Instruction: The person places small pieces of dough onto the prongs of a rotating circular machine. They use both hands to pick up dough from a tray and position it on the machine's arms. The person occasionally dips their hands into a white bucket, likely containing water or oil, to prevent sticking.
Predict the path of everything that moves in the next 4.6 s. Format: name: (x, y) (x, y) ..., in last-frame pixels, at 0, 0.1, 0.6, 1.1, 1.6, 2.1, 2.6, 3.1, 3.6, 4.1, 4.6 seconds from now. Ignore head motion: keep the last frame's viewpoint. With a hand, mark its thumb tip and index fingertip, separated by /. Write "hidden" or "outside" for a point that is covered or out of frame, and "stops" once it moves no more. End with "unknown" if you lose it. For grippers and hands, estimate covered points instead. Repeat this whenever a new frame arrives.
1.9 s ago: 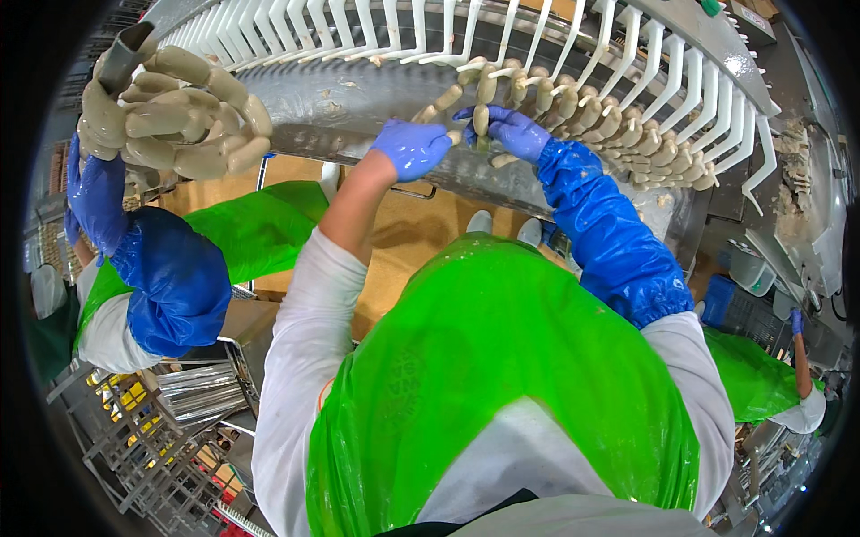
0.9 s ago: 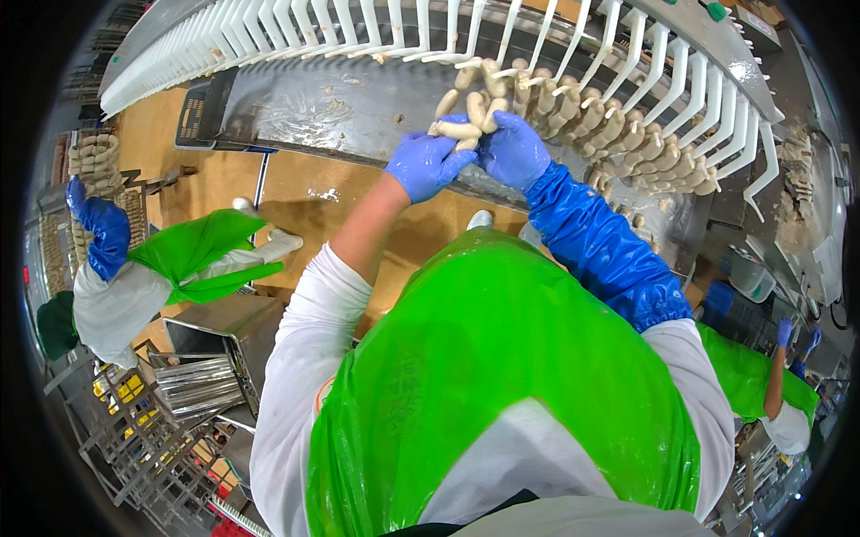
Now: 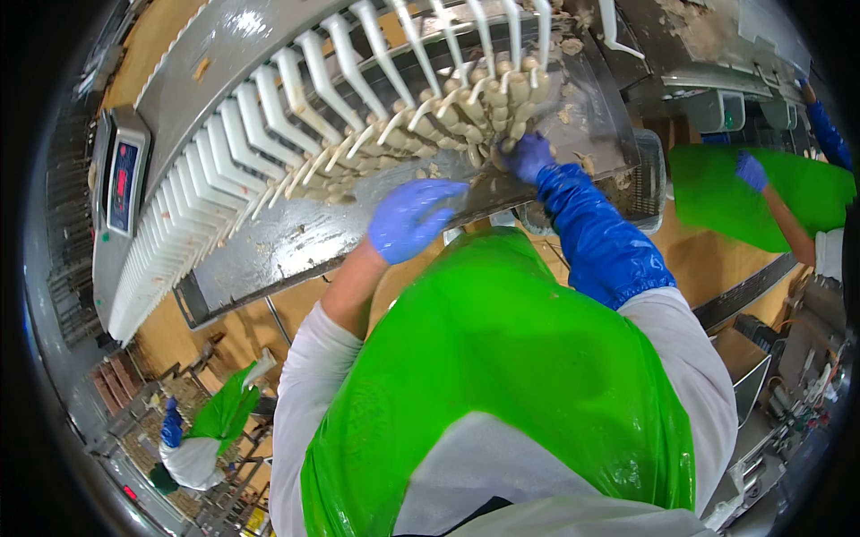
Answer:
chain of pale sausage links: (437, 124) (439, 126) (454, 116) (463, 115) (442, 122) (441, 122) (449, 122) (451, 112) (438, 118) (425, 129) (439, 118)
left hand: (450, 211)/(462, 189) (511, 209)/(524, 191) (510, 179)/(498, 163) (537, 171)/(534, 174) (456, 156)/(483, 153) (525, 170)/(515, 164) (521, 161)/(518, 168) (477, 153)/(495, 161) (497, 192)/(506, 196) (475, 195)/(474, 196) (490, 163)/(480, 160)
right hand: (507, 165)/(509, 149) (493, 188)/(493, 172) (567, 169)/(565, 162) (560, 157)/(555, 154) (541, 143)/(539, 133) (553, 152)/(556, 147) (547, 124)/(552, 128) (651, 44)/(648, 45) outside (668, 79)/(653, 97) (515, 141)/(500, 139)

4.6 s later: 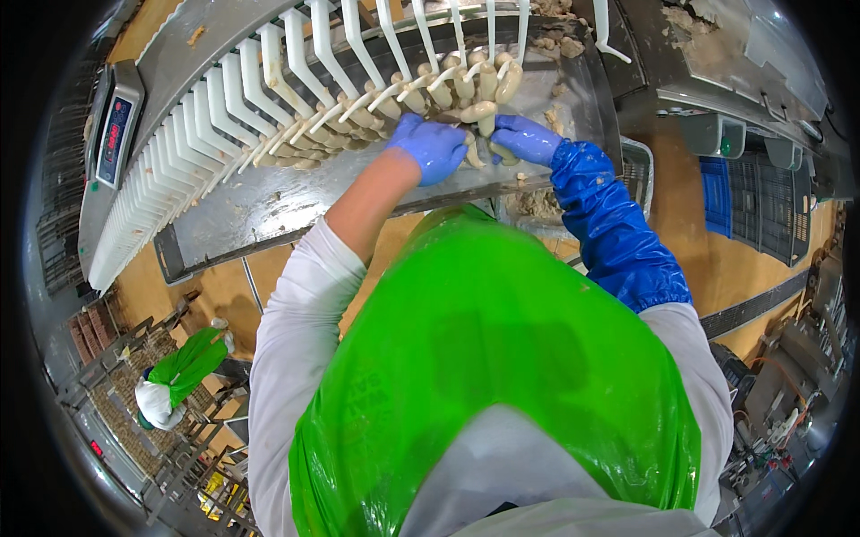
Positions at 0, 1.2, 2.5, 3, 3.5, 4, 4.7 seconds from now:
chain of pale sausage links: (417, 102) (400, 115) stops
loose pale sausage piece: (364, 181) (364, 181) (364, 181) (364, 181) (412, 153) hidden hidden
bunch of sausage scraps: (487, 129) (487, 129) (487, 129) (487, 129) (470, 145) (468, 170) (468, 170)
left hand: (459, 153)/(451, 148) (475, 169)/(482, 141) (349, 194)/(347, 181) (355, 198)/(349, 187) (417, 161)/(411, 158) (396, 191)/(380, 187) (410, 176)/(413, 163)
right hand: (490, 135)/(476, 131) (497, 104)/(469, 114) (562, 136)/(577, 130) (511, 150)/(516, 147) (520, 140)/(528, 130) (562, 33)/(570, 29) (530, 129)/(536, 128)

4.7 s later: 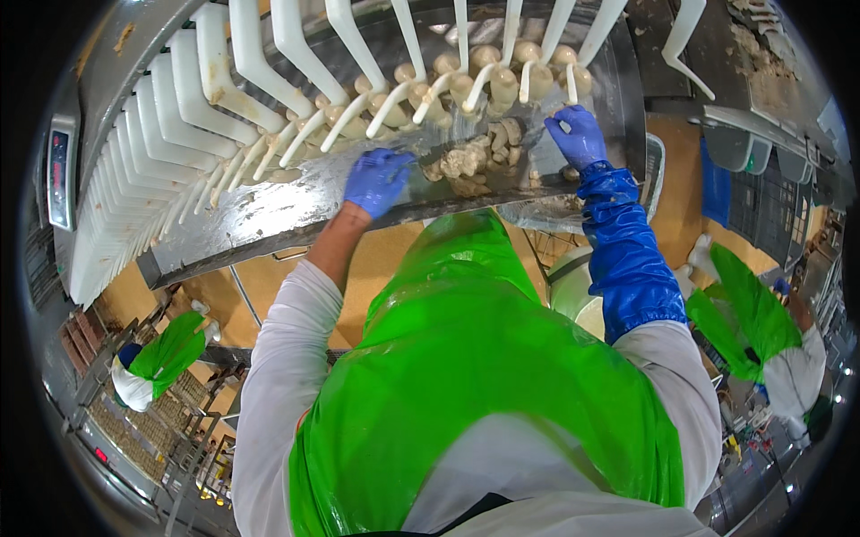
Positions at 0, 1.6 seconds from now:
left hand: (406, 173)/(409, 156) (390, 162)/(389, 159)
right hand: (549, 122)/(555, 120) (417, 173)/(431, 166)

